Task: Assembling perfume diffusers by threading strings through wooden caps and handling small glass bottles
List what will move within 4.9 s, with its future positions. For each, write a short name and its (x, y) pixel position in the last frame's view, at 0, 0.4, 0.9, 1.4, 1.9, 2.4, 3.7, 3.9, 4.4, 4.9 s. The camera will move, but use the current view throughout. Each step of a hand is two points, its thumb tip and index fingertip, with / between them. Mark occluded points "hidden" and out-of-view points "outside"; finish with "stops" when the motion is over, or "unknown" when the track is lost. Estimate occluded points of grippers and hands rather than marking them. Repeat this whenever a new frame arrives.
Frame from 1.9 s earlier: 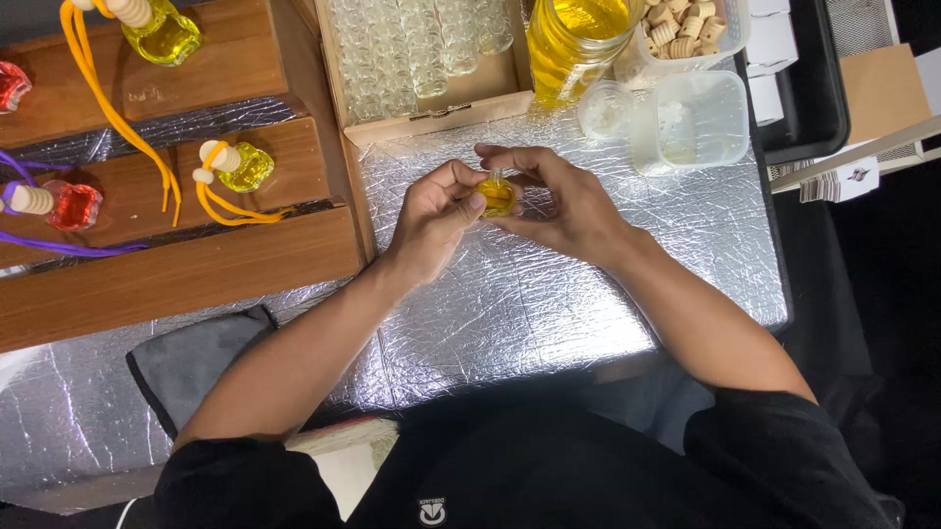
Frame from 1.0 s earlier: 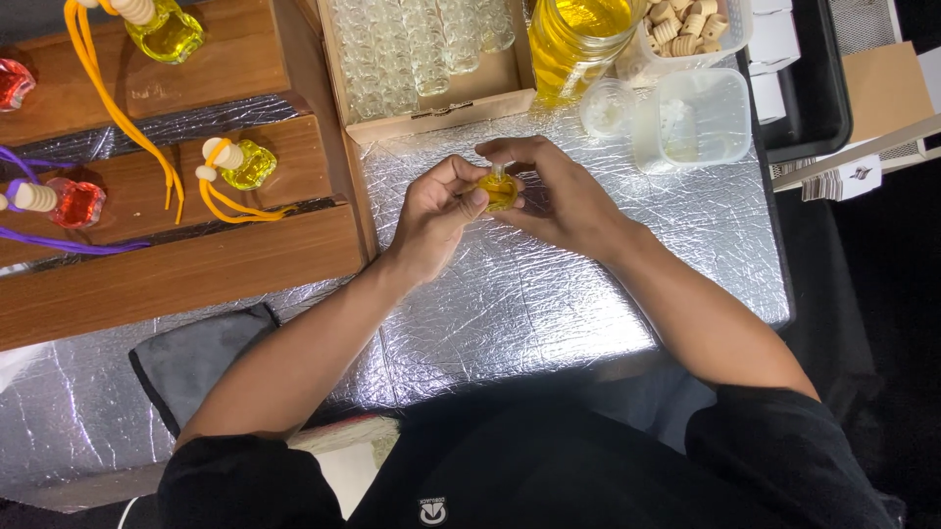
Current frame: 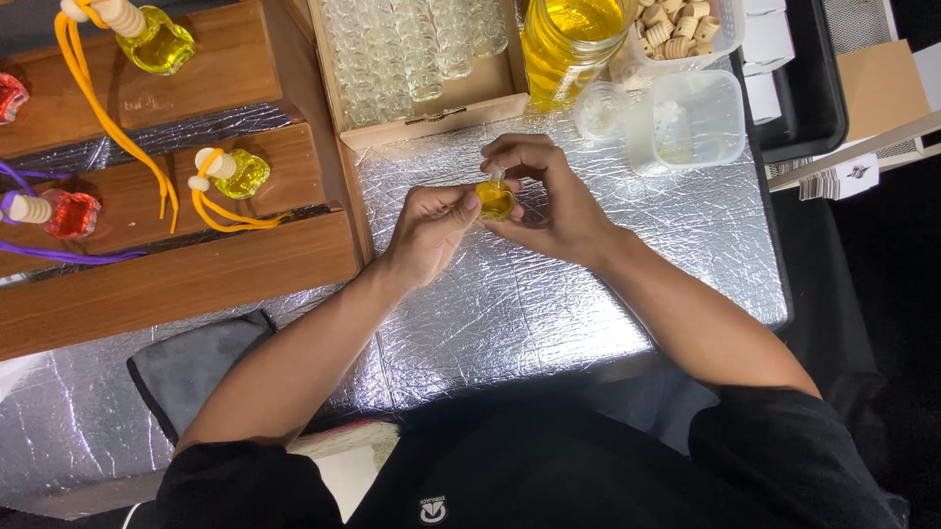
small glass bottle of yellow liquid: (494, 200) (495, 204) (490, 211) (488, 205) (490, 199) (514, 172) (506, 187) (513, 192) (528, 165) (512, 175)
dark grey cloth: (191, 370) (191, 370) (191, 370) (191, 370) (191, 370) (191, 370) (455, 355) (507, 308) (493, 214) (502, 231)
left hand: (486, 196)/(510, 186) (489, 200)/(515, 194) (483, 195)/(511, 199) (480, 189)/(511, 192) (480, 186)/(511, 189) (501, 215)/(513, 219) (443, 386)/(431, 341) (493, 316)/(493, 279) (463, 165)/(467, 134) (471, 177)/(451, 186)
right hand: (482, 217)/(503, 158) (483, 219)/(500, 172) (481, 225)/(494, 181) (479, 217)/(489, 169) (482, 214)/(489, 169) (499, 196)/(516, 136) (497, 220)/(502, 159) (502, 215)/(514, 160) (521, 192)/(516, 134) (523, 200)/(498, 157)

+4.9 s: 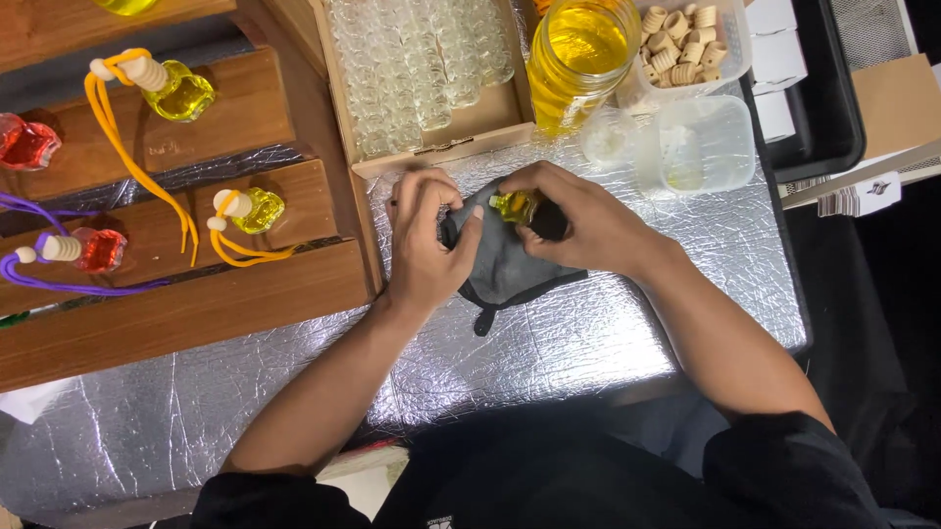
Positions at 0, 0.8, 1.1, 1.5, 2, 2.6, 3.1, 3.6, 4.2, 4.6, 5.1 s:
small glass bottle of yellow liquid: (515, 206) (508, 208) (506, 208) (502, 207) (502, 212) (503, 204) (499, 203) stops
left hand: (475, 206)/(456, 216) (496, 211)/(493, 203) (494, 216)/(491, 207) (486, 211)/(480, 208) (485, 209)/(483, 207) (477, 199)/(480, 197) (474, 203)/(480, 208) (488, 213)/(490, 196) (487, 213)/(488, 194) (502, 228)/(494, 202) (478, 203)/(493, 197)
right hand: (526, 229)/(500, 189) (515, 223)/(494, 192) (512, 224)/(506, 193) (503, 227)/(505, 203) (504, 228)/(505, 196) (502, 229)/(504, 188) (498, 226)/(495, 201) (503, 216)/(500, 195) (502, 216)/(499, 194) stops

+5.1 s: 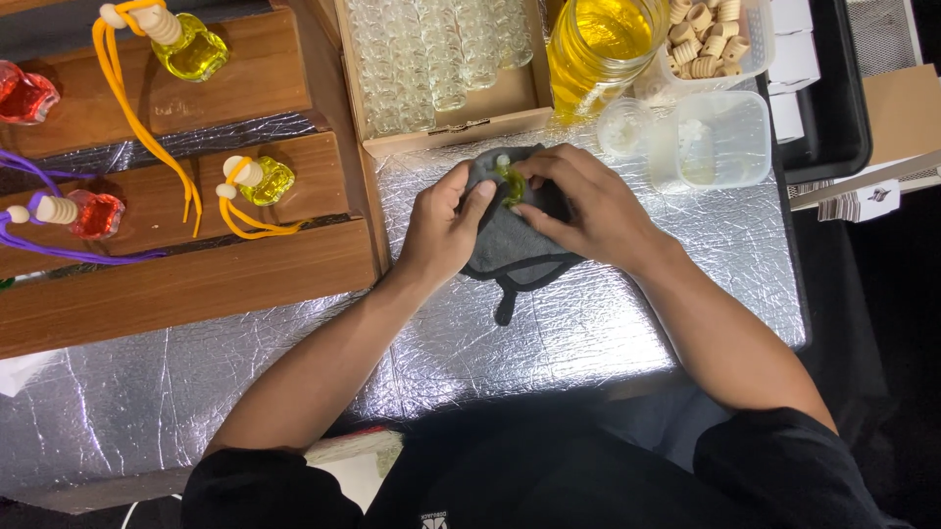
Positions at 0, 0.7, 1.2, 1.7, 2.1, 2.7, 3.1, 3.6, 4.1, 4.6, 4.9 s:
small glass bottle of yellow liquid: (510, 182) (510, 178) (510, 174) (507, 190) (509, 179) (511, 187) (516, 207) (527, 218) (526, 195) (519, 189) (524, 186)
left hand: (492, 186)/(508, 180) (513, 217)/(506, 183) (511, 204)/(504, 165) (488, 189)/(507, 178) (517, 205)/(512, 186) (517, 217)/(514, 189) (472, 192)/(501, 189) (504, 200)/(518, 178) (507, 202)/(500, 195) (501, 199)/(491, 199) (508, 205)/(494, 200)
right hand: (514, 206)/(517, 171) (512, 216)/(523, 181) (508, 214)/(510, 156) (507, 210)/(508, 161) (510, 216)/(512, 169) (514, 214)/(510, 171) (524, 224)/(513, 184) (544, 227)/(518, 194) (542, 200)/(529, 171) (530, 198)/(531, 174) (545, 195)/(527, 168)

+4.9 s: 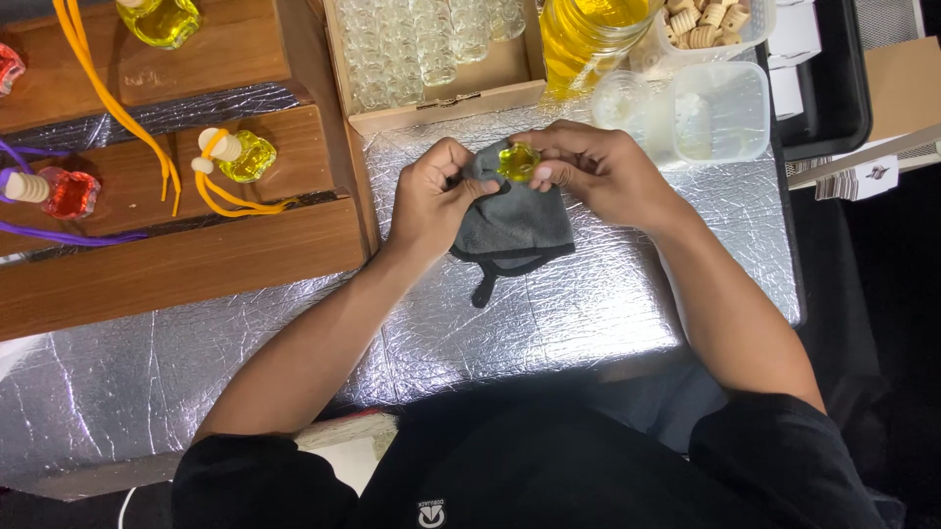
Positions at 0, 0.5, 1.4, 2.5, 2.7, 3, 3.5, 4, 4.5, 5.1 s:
small glass bottle of yellow liquid: (516, 162) (520, 159) (559, 116) (555, 120) (545, 127) (523, 141) (538, 124) (539, 123) (529, 124) (523, 116)
dark grey cloth: (513, 210) (511, 209) (508, 198) (253, 384) (198, 388) (188, 384) stops
left hand: (501, 182)/(486, 178) (485, 170)/(493, 161) (540, 226)/(543, 166) (294, 392)/(301, 391) (230, 354)/(198, 387) (414, 259)/(425, 239) (521, 144)/(518, 128) (512, 141)/(523, 128) (501, 141)/(510, 120) (504, 137)/(503, 112)
right hand: (538, 171)/(519, 143) (539, 171)/(519, 130) (551, 149)/(584, 109) (558, 146)/(590, 129) (550, 154)/(578, 138) (532, 165)/(553, 144) (554, 129)/(562, 94) (552, 123)/(558, 101) (548, 124)/(558, 92) (550, 118)/(537, 106)

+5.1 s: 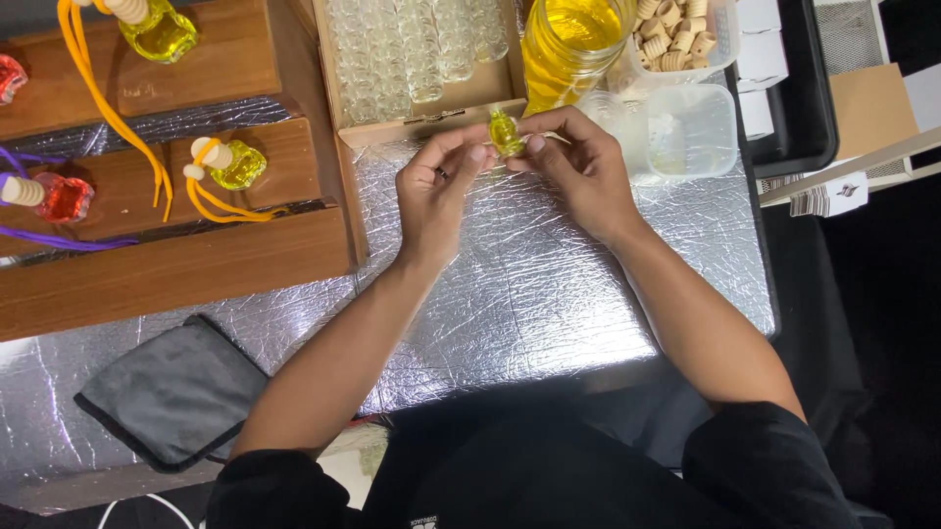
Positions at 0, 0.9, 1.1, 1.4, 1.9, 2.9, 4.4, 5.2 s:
small glass bottle of yellow liquid: (504, 134) (484, 158) (478, 149) stops
left hand: (486, 153)/(485, 130) (468, 165)/(473, 140) (463, 167)/(464, 135) (460, 160)/(460, 158) (452, 157)/(447, 144) (532, 225)/(549, 231) (503, 184)/(503, 154) (495, 171)/(492, 156)
right hand: (529, 136)/(518, 124) (502, 169)/(496, 150) (511, 159)/(491, 147) (506, 166)/(489, 148) (514, 161)/(491, 148) unknown

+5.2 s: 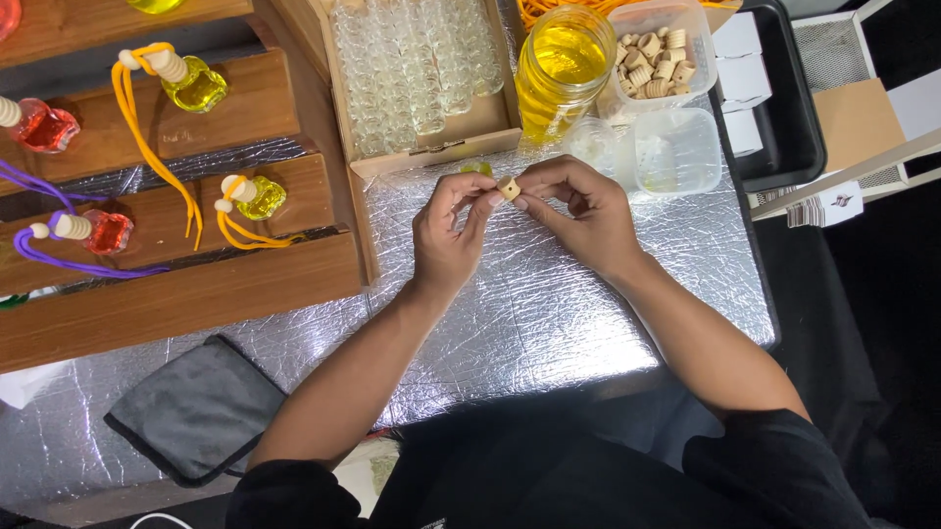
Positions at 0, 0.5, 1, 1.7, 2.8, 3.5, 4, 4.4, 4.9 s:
left hand: (494, 195)/(490, 182) (500, 196)/(496, 186) (503, 198)/(496, 188) (514, 202)/(505, 179) (502, 196)/(494, 176) (495, 193)/(500, 176) (491, 188)/(501, 191) (495, 188)/(504, 194) (506, 194)/(498, 182)

